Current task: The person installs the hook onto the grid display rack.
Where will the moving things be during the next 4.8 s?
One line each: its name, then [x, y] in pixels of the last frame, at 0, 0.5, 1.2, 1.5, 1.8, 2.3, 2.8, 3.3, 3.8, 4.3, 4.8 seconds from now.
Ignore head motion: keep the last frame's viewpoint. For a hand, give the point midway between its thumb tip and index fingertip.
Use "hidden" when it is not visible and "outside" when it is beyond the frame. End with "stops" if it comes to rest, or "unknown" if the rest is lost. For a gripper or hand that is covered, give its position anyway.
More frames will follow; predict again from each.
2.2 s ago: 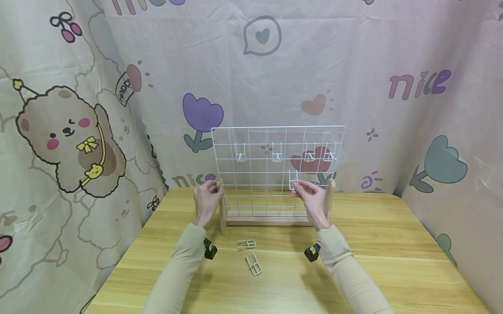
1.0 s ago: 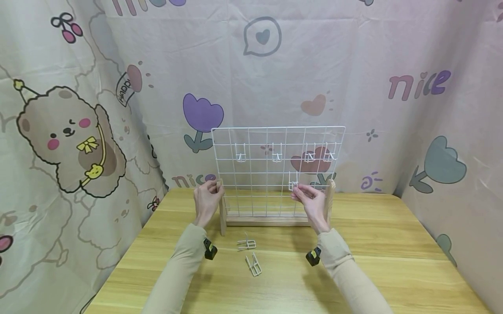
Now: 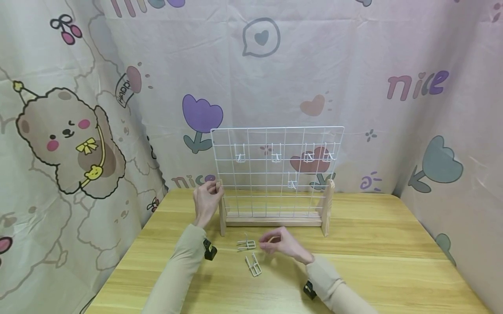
white wire hook: [254, 266] [254, 266] [259, 264] [268, 262] stops
right hand: [256, 247] [247, 262] [255, 262] [265, 261] [268, 260] [269, 262] [270, 263] stops

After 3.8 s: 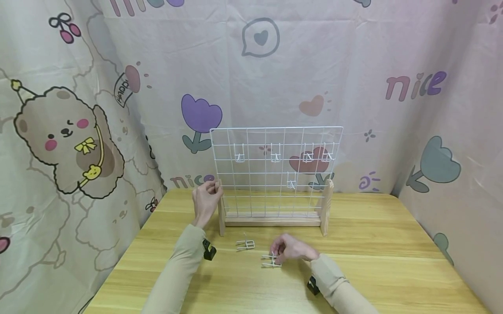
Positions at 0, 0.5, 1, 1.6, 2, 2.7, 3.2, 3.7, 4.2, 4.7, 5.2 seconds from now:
white wire hook: [272, 261] [272, 261] [271, 262] [270, 262] [269, 261] [264, 248] [264, 233] [266, 224] [266, 210] [264, 199] [263, 189]
right hand: [270, 263] [270, 264] [271, 265] [271, 265] [269, 264] [264, 255] [263, 242] [263, 231] [262, 219] [260, 206] [258, 195]

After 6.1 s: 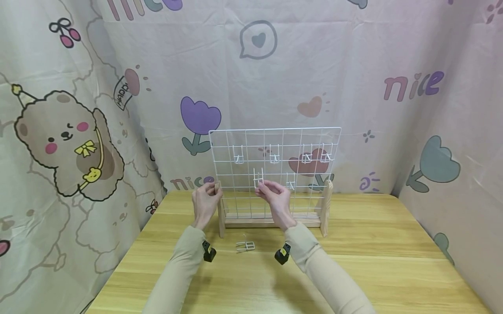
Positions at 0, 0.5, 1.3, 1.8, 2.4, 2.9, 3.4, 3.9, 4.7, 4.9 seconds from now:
right hand: [254, 184] [253, 183] [252, 184] [252, 186] [253, 188] [252, 189] [254, 191] [254, 198] [239, 235] [240, 239]

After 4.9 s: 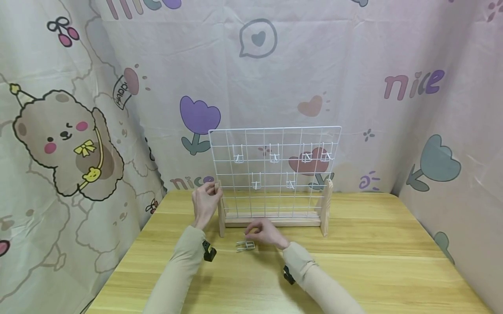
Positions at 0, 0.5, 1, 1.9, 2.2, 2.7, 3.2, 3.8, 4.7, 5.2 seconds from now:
white wire hook: [246, 246] [246, 248] [263, 255] [277, 262] [277, 262] [278, 263] [278, 263] [278, 262] [277, 254] [277, 239]
right hand: [240, 238] [239, 243] [258, 252] [274, 262] [274, 263] [276, 266] [276, 267] [277, 267] [276, 261] [274, 245]

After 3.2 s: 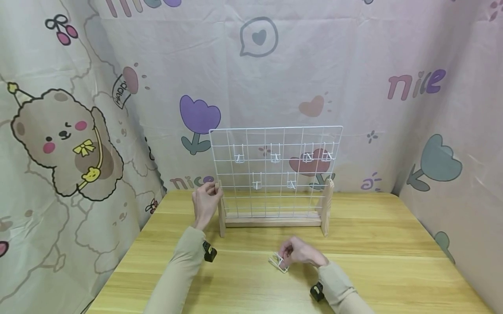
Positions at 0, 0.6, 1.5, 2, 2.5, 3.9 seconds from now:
white wire hook: [279, 263] [279, 263] [278, 255] [278, 239] [277, 230] [275, 207]
right hand: [277, 267] [278, 268] [277, 261] [275, 246] [273, 235] [270, 211]

